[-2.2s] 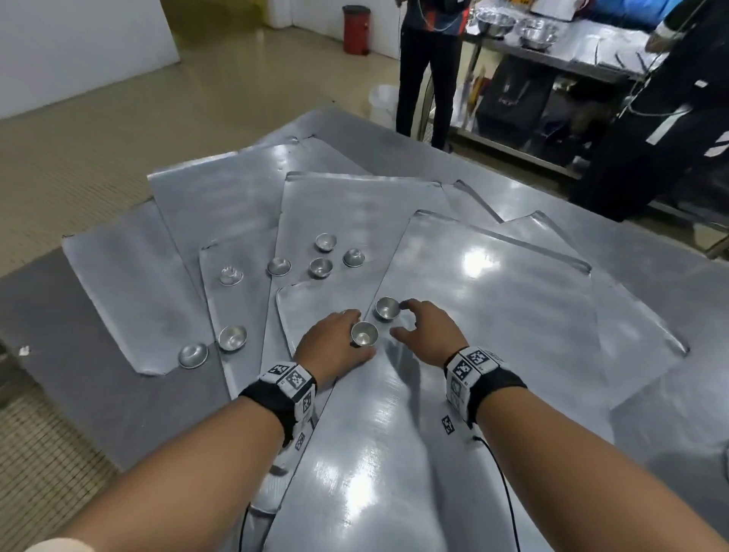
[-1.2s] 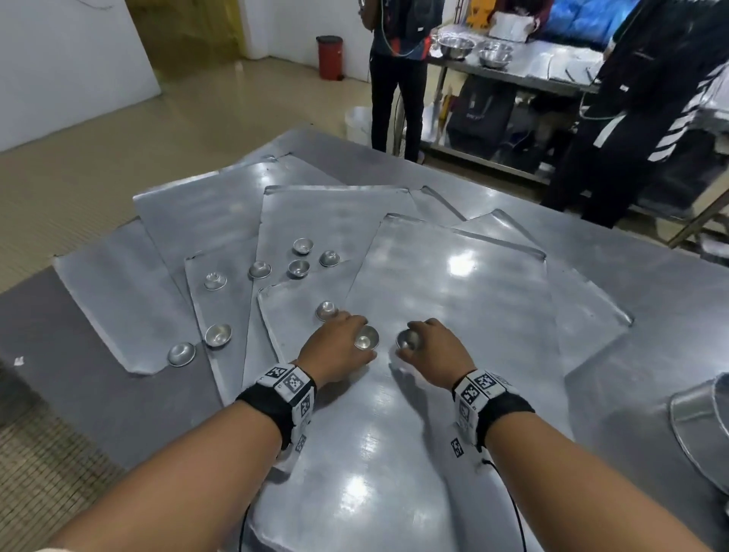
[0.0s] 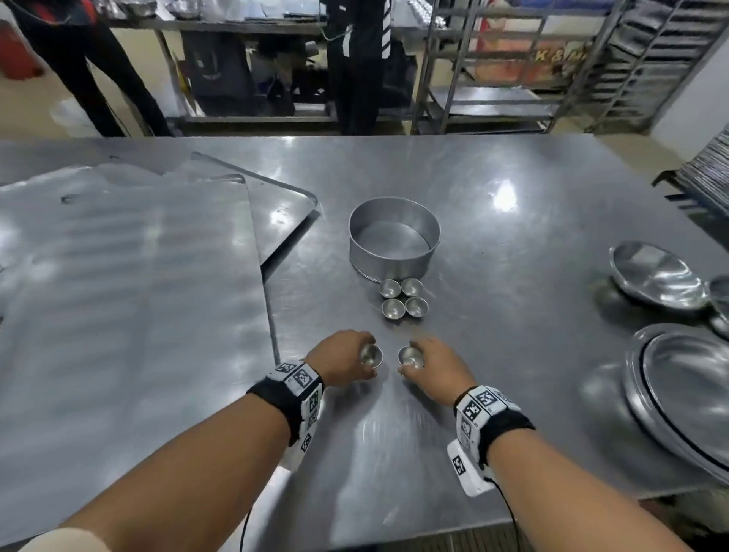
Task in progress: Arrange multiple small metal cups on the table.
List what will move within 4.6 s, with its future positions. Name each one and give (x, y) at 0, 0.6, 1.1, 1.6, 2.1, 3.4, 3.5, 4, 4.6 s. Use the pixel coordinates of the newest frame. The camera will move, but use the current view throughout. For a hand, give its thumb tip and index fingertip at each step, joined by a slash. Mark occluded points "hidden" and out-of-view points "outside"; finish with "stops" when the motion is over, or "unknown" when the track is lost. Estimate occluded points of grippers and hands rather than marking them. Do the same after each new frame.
small metal cup: (370, 355) (391, 347) (398, 333) stops
small metal cup: (410, 357) (424, 349) (424, 333) (423, 327) hidden hidden hidden hidden hidden
left hand: (377, 369)/(372, 341) (399, 357)/(387, 338) (407, 342)/(396, 328) (404, 338)/(394, 322) (371, 318)/(356, 305) outside outside outside outside
right hand: (398, 367)/(409, 341) (419, 361)/(424, 334) (421, 343)/(424, 328) (420, 339)/(418, 325) (384, 297)/(387, 291) outside outside outside outside

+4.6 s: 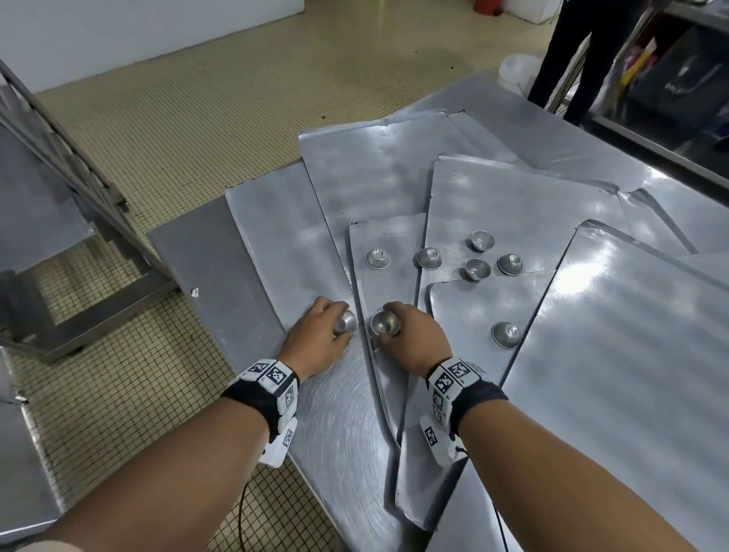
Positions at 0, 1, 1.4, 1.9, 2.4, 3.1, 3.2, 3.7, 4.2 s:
small metal cup: (345, 322) (363, 324) (443, 350) (645, 488) outside outside outside outside outside
small metal cup: (385, 323) (415, 331) (504, 373) outside outside outside outside outside outside
left hand: (350, 333)/(346, 311) (386, 341)/(365, 313) (459, 374)/(446, 331) (667, 527)/(640, 458) outside outside outside outside outside
right hand: (380, 336)/(383, 325) (401, 344)/(411, 322) (483, 385)/(496, 359) (709, 550)/(725, 502) outside outside outside outside outside

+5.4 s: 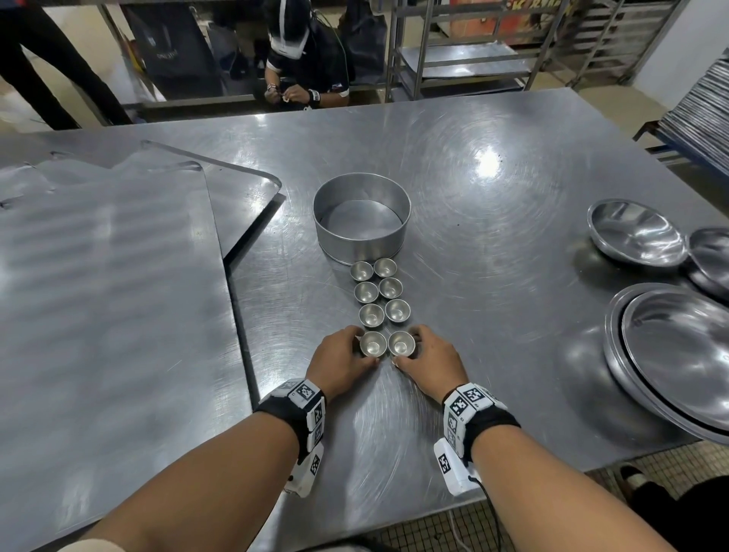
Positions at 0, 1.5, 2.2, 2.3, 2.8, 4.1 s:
left hand: (384, 355)/(367, 337) (388, 348)/(371, 333) (388, 348)/(371, 334) (388, 348)/(370, 333) (371, 341)/(350, 320) outside
right hand: (394, 356)/(406, 338) (399, 346)/(404, 332) (399, 345)/(405, 333) (399, 345)/(406, 333) (400, 325)/(407, 316) outside

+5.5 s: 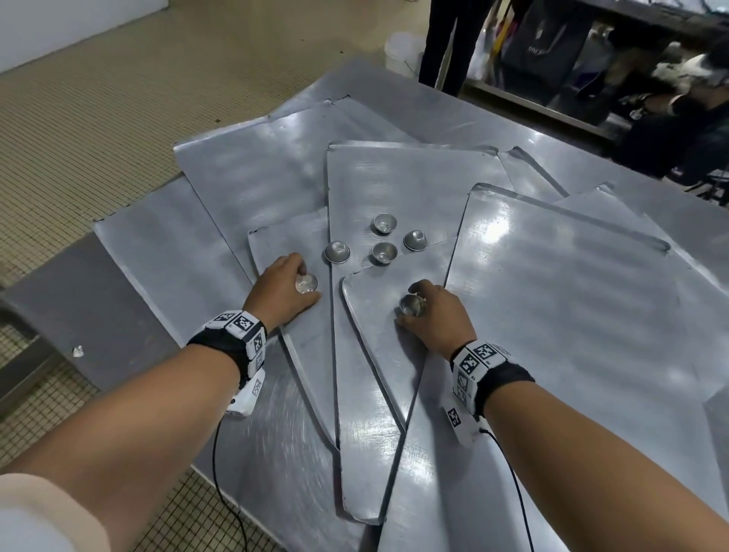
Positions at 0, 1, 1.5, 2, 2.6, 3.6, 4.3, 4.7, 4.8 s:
small metal cup: (305, 283) (509, 390) outside outside outside outside outside outside outside
small metal cup: (411, 305) (572, 404) outside outside outside outside outside outside outside
left hand: (319, 297)/(302, 279) (511, 401)/(494, 362) outside/(723, 523) outside outside outside outside outside outside
right hand: (399, 316)/(409, 293) (547, 420)/(565, 390) outside outside outside outside outside outside outside

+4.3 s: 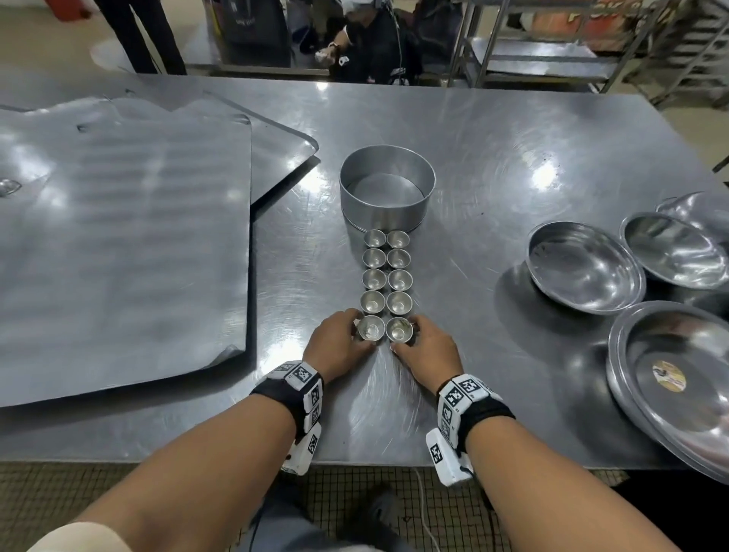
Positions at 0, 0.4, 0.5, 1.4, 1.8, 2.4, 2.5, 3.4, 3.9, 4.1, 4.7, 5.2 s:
small metal cup: outside outside outside outside outside outside outside outside outside outside outside (201, 269)
small metal cup: outside outside outside outside outside outside outside (6, 227) (30, 234) (37, 233) (103, 237) (265, 277)
left hand: (378, 338)/(365, 319) (377, 338)/(365, 315) (376, 340)/(364, 313) (47, 229)/(50, 230) outside outside outside outside outside outside (27, 246)/(15, 234) (216, 276)/(220, 264)
right hand: (393, 341)/(404, 326) (394, 339)/(403, 321) (392, 337)/(404, 319) (67, 222)/(95, 218) outside outside outside outside/(10, 225) (13, 240)/(33, 225) (18, 241)/(39, 224) (81, 249)/(101, 234) (241, 291)/(261, 267)

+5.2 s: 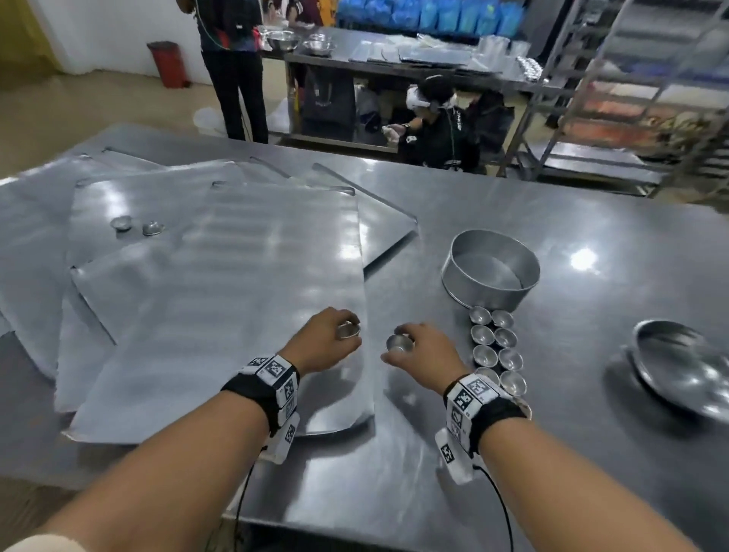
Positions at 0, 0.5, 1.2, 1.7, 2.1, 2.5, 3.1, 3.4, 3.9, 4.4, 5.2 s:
small metal cup: (347, 330) (454, 392) (464, 436) (484, 441) (502, 440) (507, 440) (509, 440) (503, 439) (497, 437) hidden hidden
small metal cup: (399, 344) (493, 408) (500, 458) (512, 447) (517, 444) (521, 441) (519, 439) (522, 440) hidden hidden hidden
left hand: (359, 338)/(358, 326) (468, 416)/(452, 385) (470, 460)/(459, 418) (487, 455)/(473, 439) (509, 457)/(490, 436) (513, 455)/(494, 436) (517, 456)/(492, 435) (502, 456)/(491, 433) (459, 363)/(448, 351) (193, 290)/(188, 277) (107, 224)/(107, 210)
right hand: (381, 355)/(392, 333) (473, 417)/(490, 397) (491, 475)/(506, 438) (508, 459)/(520, 433) (512, 460)/(522, 439) (513, 450)/(524, 428) (513, 450)/(522, 429) (516, 450)/(525, 428) (480, 356)/(484, 350) (222, 280)/(238, 271) (128, 221)/(143, 212)

